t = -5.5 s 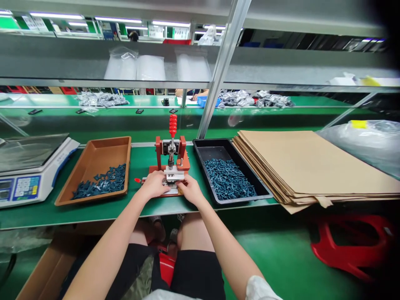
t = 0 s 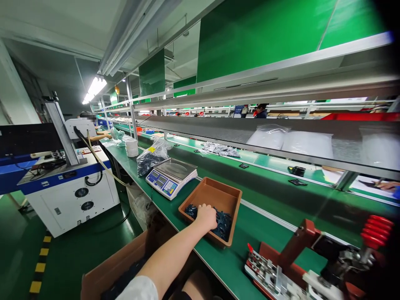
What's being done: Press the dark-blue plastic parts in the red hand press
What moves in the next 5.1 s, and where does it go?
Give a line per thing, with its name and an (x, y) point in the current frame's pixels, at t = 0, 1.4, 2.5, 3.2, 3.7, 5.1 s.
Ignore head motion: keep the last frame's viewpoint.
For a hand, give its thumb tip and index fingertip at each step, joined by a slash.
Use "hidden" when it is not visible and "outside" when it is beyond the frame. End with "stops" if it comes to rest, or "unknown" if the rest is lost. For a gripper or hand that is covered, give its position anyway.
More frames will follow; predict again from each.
left hand: (215, 220)/(214, 216) (218, 206)/(217, 205) (295, 282)/(296, 287) outside/(304, 295) outside/(300, 298) (322, 256)/(303, 224)

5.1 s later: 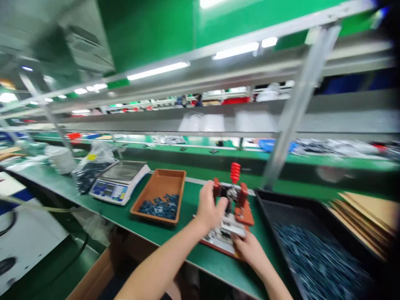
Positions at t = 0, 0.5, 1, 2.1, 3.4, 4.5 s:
red ribbed press lever: (235, 172) (241, 210) (237, 195) (235, 170) stops
small red-tipped toggle clamp: hidden hidden hidden (196, 216) (188, 211) (188, 211)
left hand: (221, 198)/(213, 182) (256, 217)/(252, 194) (251, 204)/(252, 191) (188, 205)/(198, 211) (146, 238)/(147, 238) unknown
right hand: (230, 231)/(225, 227) (221, 224)/(221, 213) (230, 230)/(229, 230) (227, 233)/(226, 230) (292, 251)/(291, 247) (241, 247)/(236, 235)

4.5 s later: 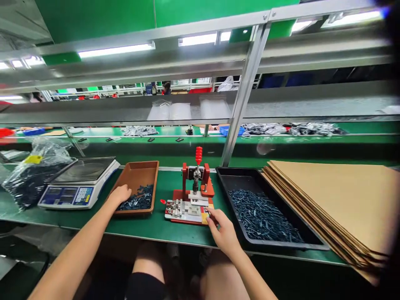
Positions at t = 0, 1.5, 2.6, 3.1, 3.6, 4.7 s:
red ribbed press lever: (199, 155) (199, 155) (199, 155) (199, 155) (199, 155) (203, 179)
small red-tipped toggle clamp: (163, 202) (163, 202) (163, 202) (163, 202) (176, 192) hidden
flat dark-blue plastic part: hidden (187, 199) (192, 209) (193, 209) hidden hidden
right hand: (209, 218)/(205, 210) (215, 216)/(211, 211) (198, 208)/(194, 204) (199, 207)/(193, 202) (199, 208)/(194, 202) (203, 210)/(198, 208)

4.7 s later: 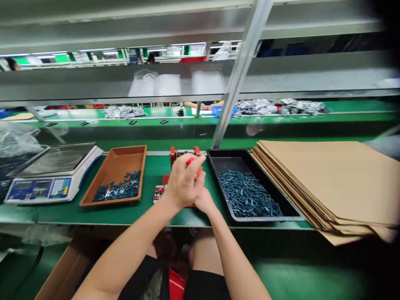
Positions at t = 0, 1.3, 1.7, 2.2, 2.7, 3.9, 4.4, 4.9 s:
red ribbed press lever: (191, 164) (188, 136) stops
left hand: (201, 170)/(205, 153) (160, 199)/(153, 190) (128, 243)/(136, 244) (109, 206)/(109, 199) unknown
right hand: (193, 193)/(187, 190) (191, 194)/(188, 192) (166, 245)/(160, 233) (229, 188)/(227, 189) (232, 188)/(229, 190) (203, 195)/(202, 193) (198, 193)/(196, 192) (193, 190)/(189, 188)

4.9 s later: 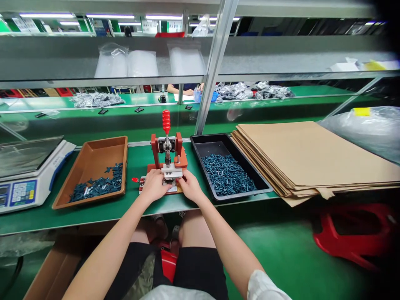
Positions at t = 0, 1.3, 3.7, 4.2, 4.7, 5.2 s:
small red-tipped toggle clamp: (135, 179) (152, 168) hidden hidden hidden (144, 182)
left hand: (170, 185)/(169, 179) (155, 166)/(153, 157) unknown

